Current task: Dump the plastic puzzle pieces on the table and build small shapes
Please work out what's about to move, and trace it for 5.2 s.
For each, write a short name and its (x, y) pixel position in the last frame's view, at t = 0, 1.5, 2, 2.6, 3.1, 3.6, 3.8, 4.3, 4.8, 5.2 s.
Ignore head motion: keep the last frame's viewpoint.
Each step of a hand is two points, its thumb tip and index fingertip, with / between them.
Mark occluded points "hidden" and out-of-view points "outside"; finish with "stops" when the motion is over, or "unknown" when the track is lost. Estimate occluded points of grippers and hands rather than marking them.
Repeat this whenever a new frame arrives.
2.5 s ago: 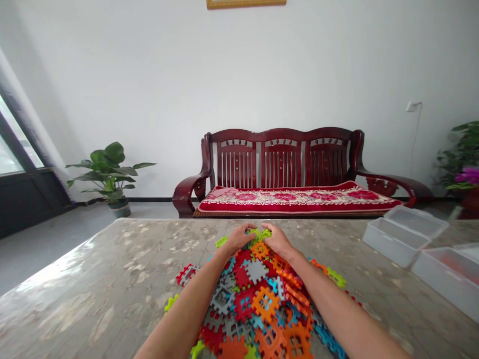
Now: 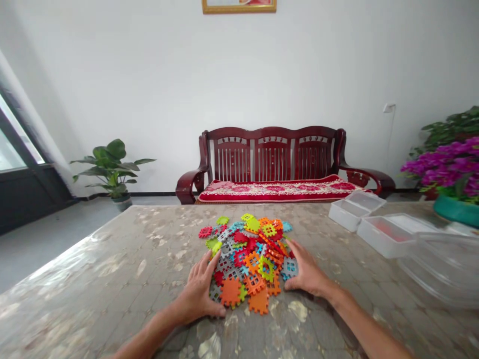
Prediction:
pile of colorful plastic puzzle pieces: (249, 257) (253, 255) (253, 245) (257, 251) (254, 251) (257, 252) (257, 253) (255, 252) (256, 252) (257, 255)
blue open-frame puzzle piece: hidden (275, 307) (297, 308) stops
left hand: (224, 312)/(219, 252) (263, 332)/(261, 272) (265, 275)/(268, 253) (251, 228)/(253, 221) (218, 223)/(216, 222) (240, 219)/(242, 217) (251, 218)/(252, 211) (237, 238)/(222, 227) (247, 251)/(240, 226) (252, 249)/(246, 220)
right hand: (287, 286)/(287, 241) (282, 314)/(274, 261) (283, 263)/(274, 249) (283, 220)/(279, 216) (279, 238)/(280, 227) (279, 237)/(279, 228) (280, 237)/(280, 229) (280, 233)/(283, 227) (269, 229)/(272, 223) (261, 224)/(264, 218)

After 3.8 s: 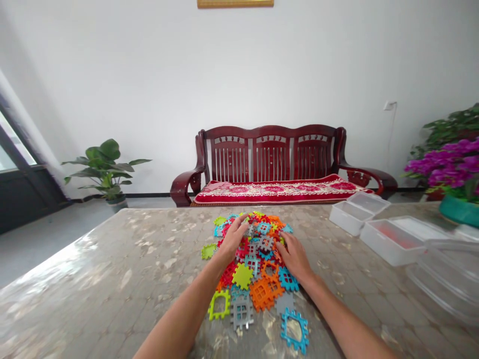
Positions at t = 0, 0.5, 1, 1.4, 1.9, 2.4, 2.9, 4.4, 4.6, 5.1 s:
pile of colorful plastic puzzle pieces: (253, 261) (251, 260) (252, 260) (254, 263) (254, 264) (253, 264) (256, 261) (251, 265) (249, 260) (248, 250)
left hand: (246, 223)/(248, 215) (232, 245)/(217, 232) (242, 259)/(235, 231) (248, 256)/(242, 225) (248, 241)/(252, 217) (229, 265)/(231, 234) (240, 278)/(246, 240) (244, 303)/(249, 253) outside/(257, 282) (242, 289)/(253, 273)
right hand: (278, 243)/(278, 234) (278, 239)/(282, 231) (267, 235)/(270, 227) (258, 229)/(261, 222) (258, 231)/(254, 216) (280, 231)/(280, 225) (272, 247)/(273, 239) (262, 263)/(258, 236) (274, 334)/(252, 269) (268, 284)/(256, 271)

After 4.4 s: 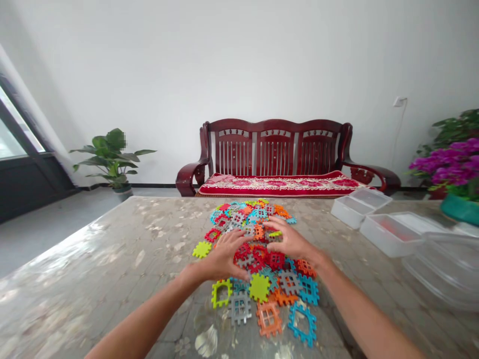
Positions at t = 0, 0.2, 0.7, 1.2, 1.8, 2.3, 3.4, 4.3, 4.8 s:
pile of colorful plastic puzzle pieces: (256, 249) (254, 245) (252, 236) (257, 242) (253, 235) (251, 229) stops
left hand: (249, 282)/(253, 239) (247, 345)/(261, 265) (247, 271)/(257, 258) (241, 229)/(248, 225) (273, 287)/(272, 258) (262, 259)/(265, 262) (253, 273)/(257, 262) (235, 244)/(236, 238) (234, 303)/(238, 268)
right hand: (266, 248)/(262, 225) (275, 309)/(257, 253) (270, 268)/(260, 256) (274, 233)/(272, 216) (295, 293)/(278, 252) (290, 260)/(279, 249) (318, 288)/(298, 251) (316, 280)/(310, 267) (295, 237)/(293, 227)

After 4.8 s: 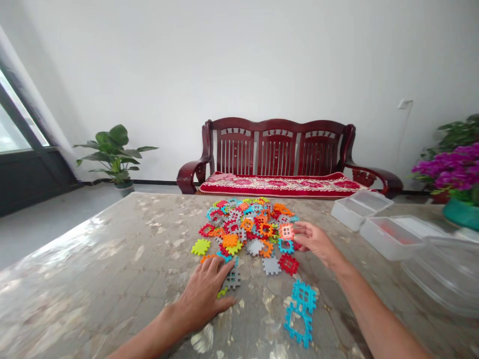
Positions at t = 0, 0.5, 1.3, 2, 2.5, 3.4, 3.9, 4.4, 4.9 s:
left hand: (231, 301)/(236, 267) (228, 288)/(231, 272) (231, 273)/(229, 255) (213, 307)/(220, 277) (215, 311)/(214, 285) (215, 286)/(215, 282) (231, 231)/(229, 227) (231, 281)/(237, 274) (236, 237)/(236, 226)
right hand: (294, 237)/(292, 228) (290, 273)/(282, 249) (292, 271)/(280, 247) (275, 235)/(268, 226) (274, 274)/(268, 260) (280, 277)/(272, 266) (266, 231)/(267, 220) (260, 254)/(259, 245) (270, 227)/(267, 219)

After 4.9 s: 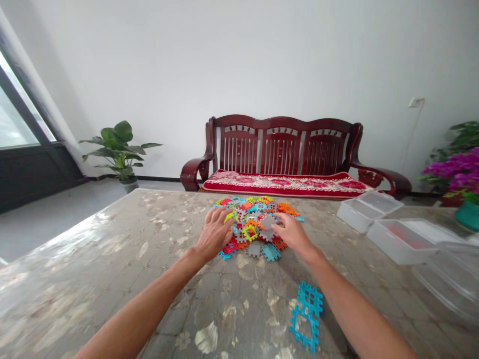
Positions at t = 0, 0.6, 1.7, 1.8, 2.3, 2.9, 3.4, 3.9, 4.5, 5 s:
pile of colorful plastic puzzle pieces: (253, 226) (253, 226) (252, 227) (252, 227) (252, 231) (251, 236) (259, 236) (264, 238) (268, 240) (249, 243)
left hand: (240, 236)/(240, 225) (285, 345)/(293, 312) (232, 204)/(233, 201) (231, 199)/(232, 198) (242, 203)/(242, 200) (251, 196)/(249, 200) (272, 201)/(269, 203) (283, 207)/(282, 206) (299, 220)/(297, 222) (220, 201)/(223, 202)
right hand: (274, 227)/(272, 218) (318, 322)/(289, 291) (294, 215)/(292, 212) (302, 216)/(299, 212) (305, 217)/(301, 214) (304, 216)/(299, 217) (304, 216)/(300, 216) (311, 214)/(306, 212) (309, 214)/(303, 212) (294, 209)/(290, 208)

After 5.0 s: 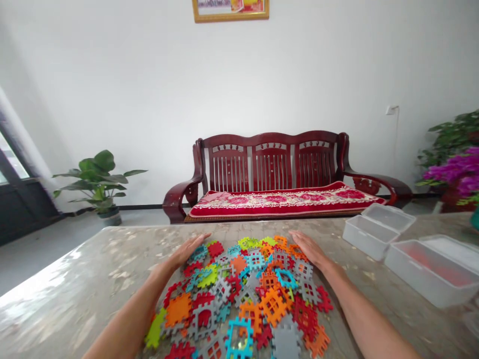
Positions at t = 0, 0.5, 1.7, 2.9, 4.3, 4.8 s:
pile of colorful plastic puzzle pieces: (241, 294) (247, 298) (253, 309) (257, 322) (248, 305) (245, 301)
blue open-frame puzzle piece: (239, 337) (237, 348) outside outside hidden hidden
left hand: (203, 235)/(209, 234) (232, 238)/(238, 235) (216, 241)/(221, 238) (246, 347)/(243, 290) outside/(294, 319) (307, 353)/(299, 311)
right hand: (293, 235)/(288, 233) (275, 244)/(270, 240) (296, 239)/(285, 240) (291, 292)/(287, 273) (314, 347)/(302, 286) (313, 330)/(307, 291)

